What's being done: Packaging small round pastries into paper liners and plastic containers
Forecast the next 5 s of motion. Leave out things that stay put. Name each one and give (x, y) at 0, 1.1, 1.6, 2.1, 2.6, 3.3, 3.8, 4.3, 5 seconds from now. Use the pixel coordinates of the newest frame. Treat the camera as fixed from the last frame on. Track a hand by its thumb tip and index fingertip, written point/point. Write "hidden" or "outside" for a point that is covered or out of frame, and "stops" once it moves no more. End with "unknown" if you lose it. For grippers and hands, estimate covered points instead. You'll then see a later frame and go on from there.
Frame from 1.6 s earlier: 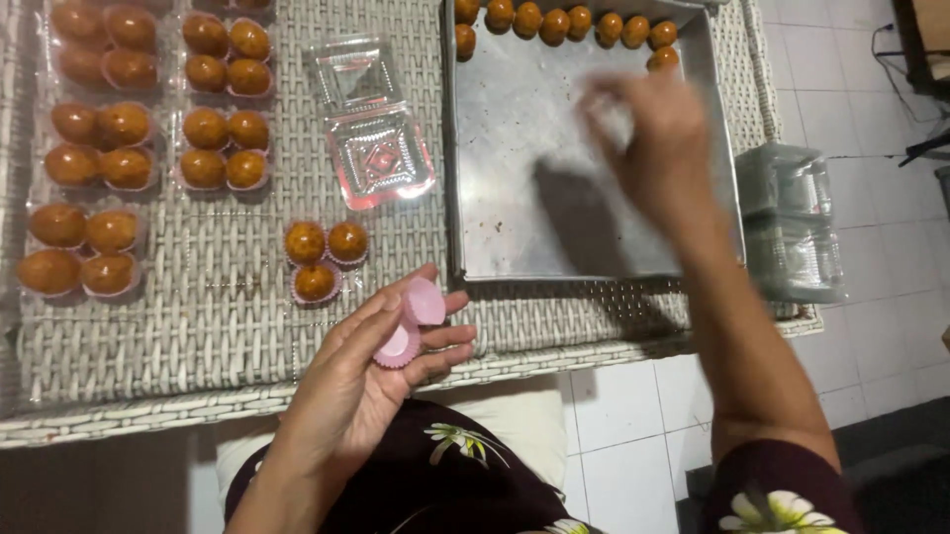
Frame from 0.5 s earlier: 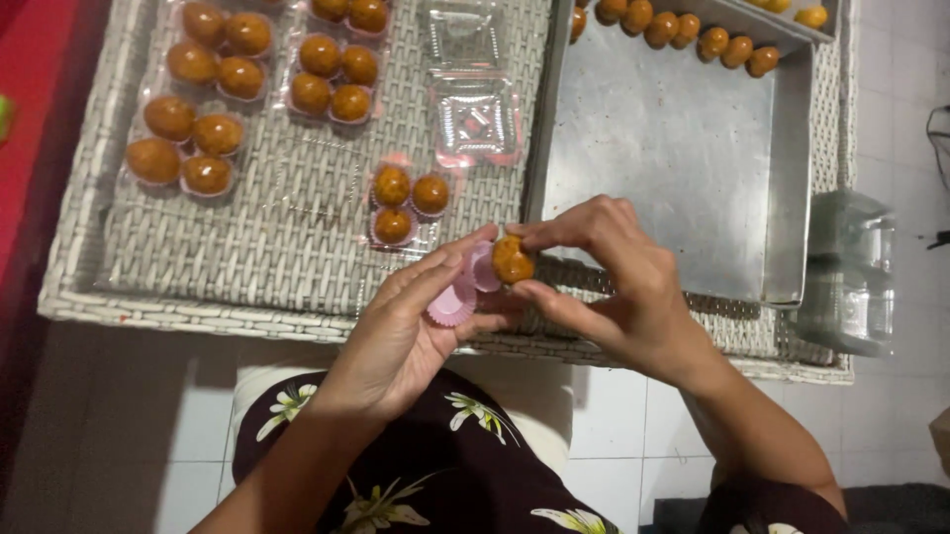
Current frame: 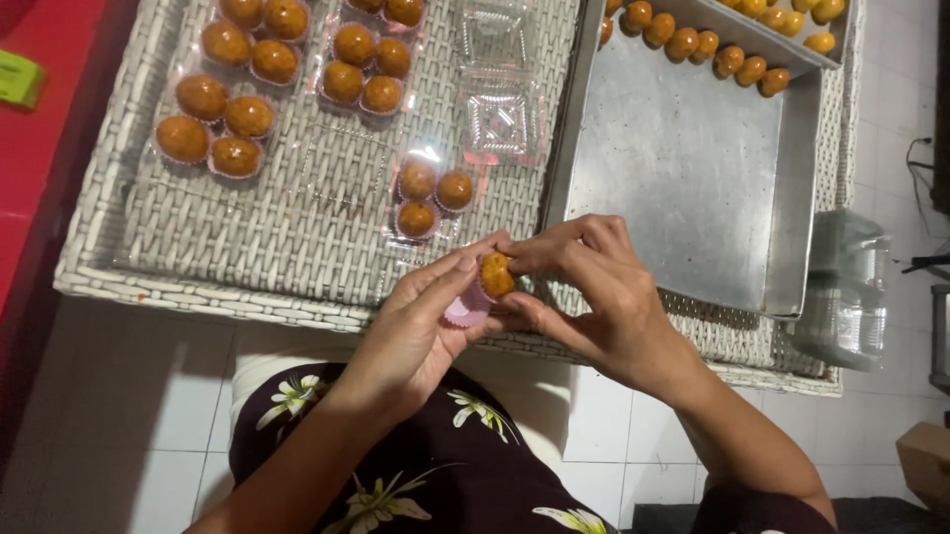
round golden pastry: (497, 274) (494, 295) (521, 225) (456, 233) (450, 228) (452, 228) (462, 228) (467, 223) (467, 220)
pale pink paper liners: (471, 301) (489, 307) (507, 226) hidden hidden (448, 235) (460, 235) (463, 230) (462, 226)
left hand: (476, 263)/(506, 234) (486, 278)/(515, 240) (411, 251)/(444, 205) (257, 278)/(262, 248) (389, 271)/(385, 236) (424, 239)/(415, 210) (440, 243)/(415, 204) (449, 238)/(413, 200) (441, 232)/(416, 213)
right hand: (504, 303)/(518, 268) (495, 316)/(496, 273) (518, 257)/(525, 206) (454, 237)/(455, 219) (451, 238)/(449, 209) (444, 238)/(453, 220) (461, 257)/(471, 220) (463, 248)/(477, 214) (460, 247)/(473, 208)

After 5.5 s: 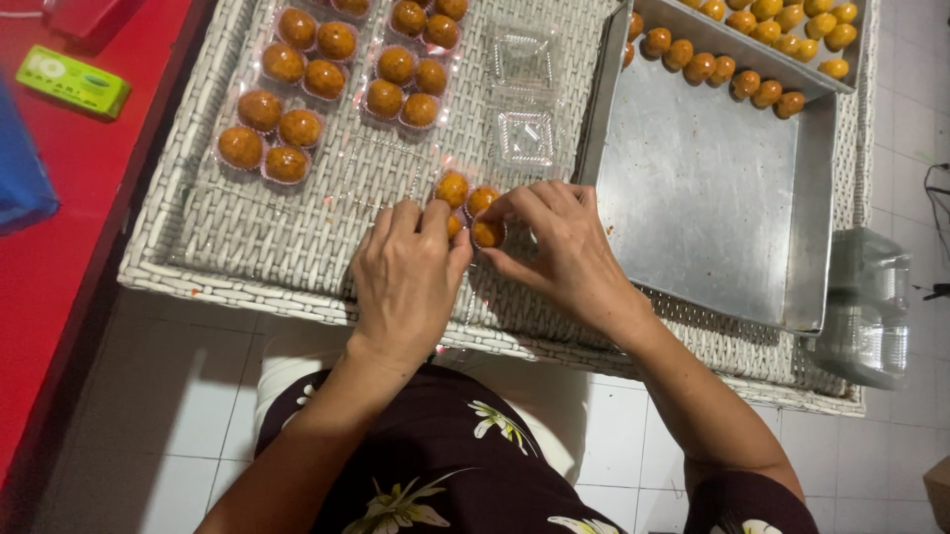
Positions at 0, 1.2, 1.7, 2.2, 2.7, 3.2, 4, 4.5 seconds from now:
left hand: (459, 239)/(444, 224) (462, 242)/(444, 222) (454, 236)/(444, 220) (458, 244)/(446, 230) (464, 242)/(448, 234) (463, 238)/(449, 227) (422, 293)/(393, 297) (407, 293)/(393, 302)
right hand: (488, 255)/(493, 227) (483, 260)/(490, 227) (484, 255)/(485, 230) (477, 248)/(486, 232) (474, 244)/(479, 221) (487, 249)/(488, 227) (506, 184)/(503, 177) (499, 186)/(505, 181)

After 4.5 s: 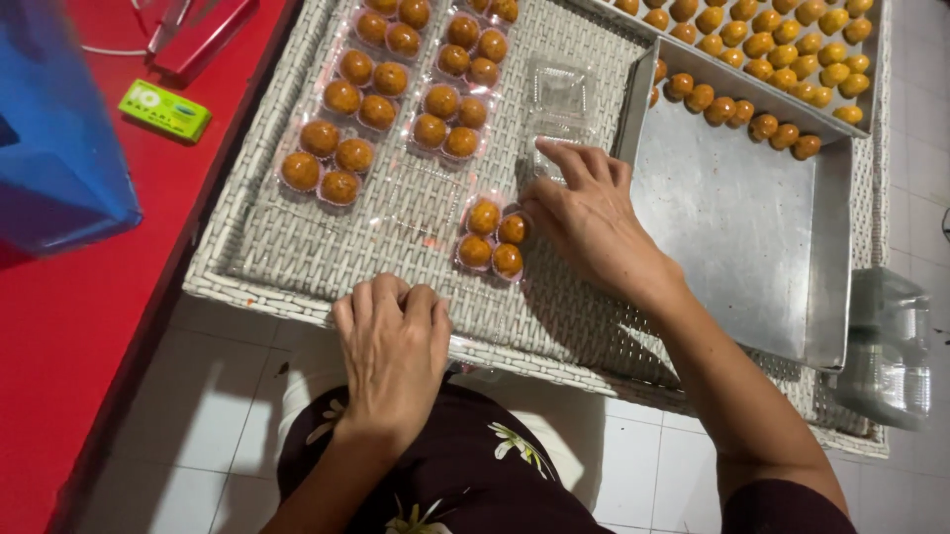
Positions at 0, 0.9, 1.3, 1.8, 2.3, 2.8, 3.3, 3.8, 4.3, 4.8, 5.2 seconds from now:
round golden pastry: (508, 260) (508, 260) (508, 260) (434, 218) stops
pale pink paper liners: (506, 271) (506, 271) (506, 271) (433, 229) stops
clear plastic container with pastries: (494, 240) (420, 194) stops
left hand: (441, 310)/(428, 318) (357, 260)/(343, 271) (360, 265)/(347, 274) (418, 242)/(426, 227) (429, 240)/(421, 222) (450, 218)/(435, 184) (354, 268)/(333, 221) (316, 268)/(279, 213) (323, 273)/(296, 216) (326, 268)/(299, 219) (334, 270)/(294, 219)
right hand: (530, 214)/(536, 209) (453, 165)/(463, 151) (458, 166)/(465, 146) (569, 287)/(566, 282) (603, 299)/(600, 299) (606, 304)/(609, 300) (627, 327)/(628, 312) (615, 337)/(631, 324) (607, 334)/(621, 318) (616, 315)/(615, 312) (588, 308)/(601, 298)

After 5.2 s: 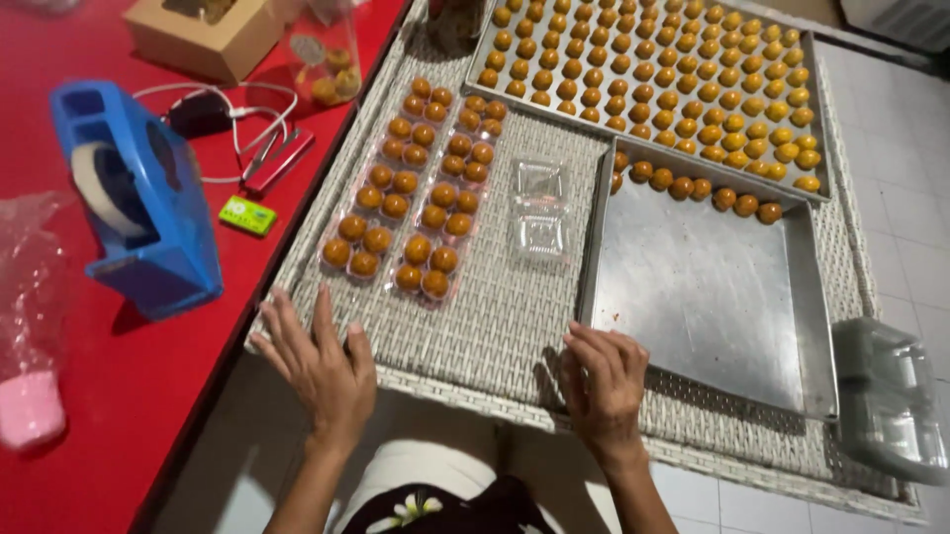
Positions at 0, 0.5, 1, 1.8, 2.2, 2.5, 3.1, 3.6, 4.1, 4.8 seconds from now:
empty clear clamshell container: (540, 211) (540, 211) (540, 211) (540, 211) (531, 251) (525, 270) (524, 282) (525, 288) (525, 291) (527, 310)
left hand: (354, 325)/(326, 286) (347, 80)/(264, 27) unknown
right hand: (562, 351)/(570, 340) (559, 351)/(570, 339) (565, 344)/(573, 333) (569, 274)/(553, 248) (524, 303)/(523, 295) (508, 336)/(504, 315) (499, 337)/(499, 328) (556, 244)/(560, 243) (558, 249)/(565, 247) (543, 283)/(541, 243)

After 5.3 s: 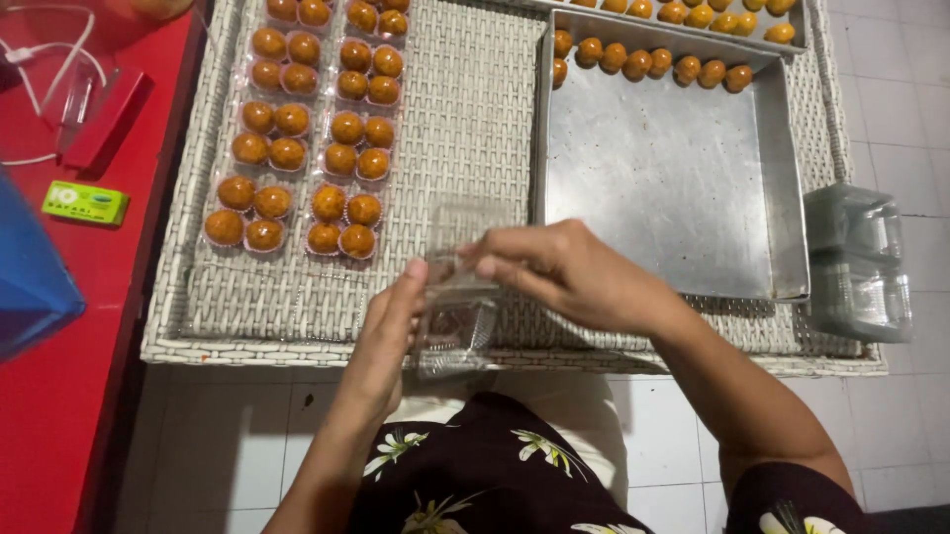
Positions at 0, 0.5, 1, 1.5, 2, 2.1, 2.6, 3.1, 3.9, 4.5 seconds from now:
empty clear clamshell container: (457, 294) (488, 312) (460, 273) (449, 262) stops
empty clear clamshell container: hidden (476, 259) (548, 238) (467, 172) stops
plastic sleeve of pink liners: hidden hidden hidden outside outside outside (316, 296) (333, 305) hidden hidden
left hand: (418, 262)/(462, 264) (453, 271)/(474, 294) (441, 262)/(388, 211) outside outside outside (271, 364)/(330, 311) (331, 357)/(323, 318) (24, 519)/(14, 521) (390, 412)/(356, 342)
right hand: (482, 270)/(476, 284) (520, 330)/(503, 319) (578, 260)/(628, 170) (510, 322)/(519, 242) (488, 350)/(467, 325) (469, 360)/(441, 343) (338, 342)/(335, 306) (338, 332)/(364, 330) (451, 352)/(450, 345) (462, 342)/(460, 341)

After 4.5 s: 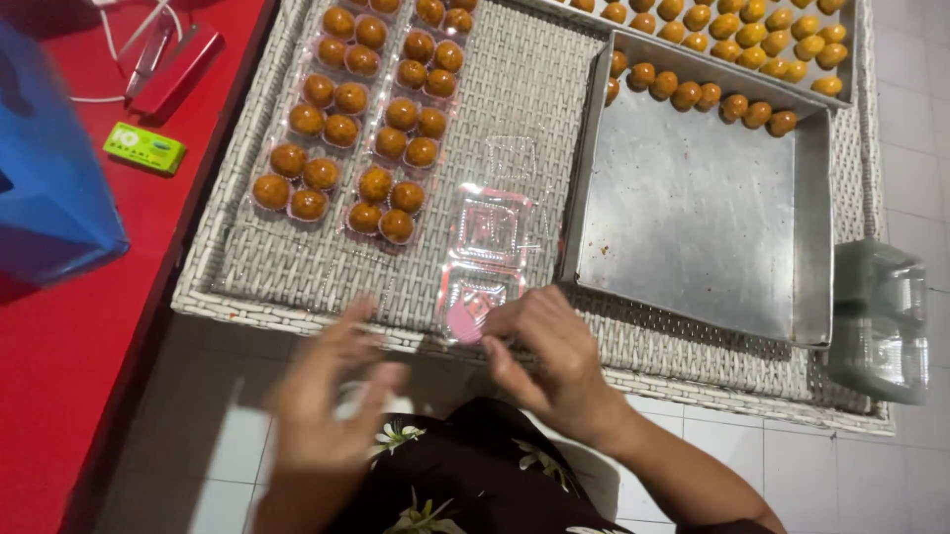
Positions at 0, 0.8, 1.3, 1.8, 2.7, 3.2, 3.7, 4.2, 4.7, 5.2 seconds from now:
small stack of pink paper liners: (463, 323) (477, 325) (475, 321) (474, 327) (481, 333) (468, 323) (456, 321) (466, 316) (472, 319) (468, 328)
single pink paper liner: hidden hidden hidden hidden (506, 295) (490, 286) (478, 285) (489, 280) (486, 281) (481, 289)
round golden pastry: (612, 89) (612, 89) (612, 89) (612, 89) (612, 89) (612, 89) (614, 102) (551, 229) (500, 284) (488, 289)
left hand: (408, 400)/(381, 327) (478, 331)/(495, 284) (471, 327)/(490, 283) (472, 328)/(493, 284) (488, 296)/(515, 281) (474, 292)/(495, 270) (462, 291)/(483, 263) (472, 286)/(491, 253) (476, 293)/(496, 255) (472, 299)/(495, 261)
right hand: (490, 341)/(486, 340) (487, 342)/(479, 332) (483, 342)/(477, 328) (485, 335)/(473, 324) (513, 324)/(516, 305) (618, 117)/(622, 84) (603, 116)/(615, 100) (554, 244)/(557, 214) (505, 316)/(505, 275) (504, 314)/(501, 278)

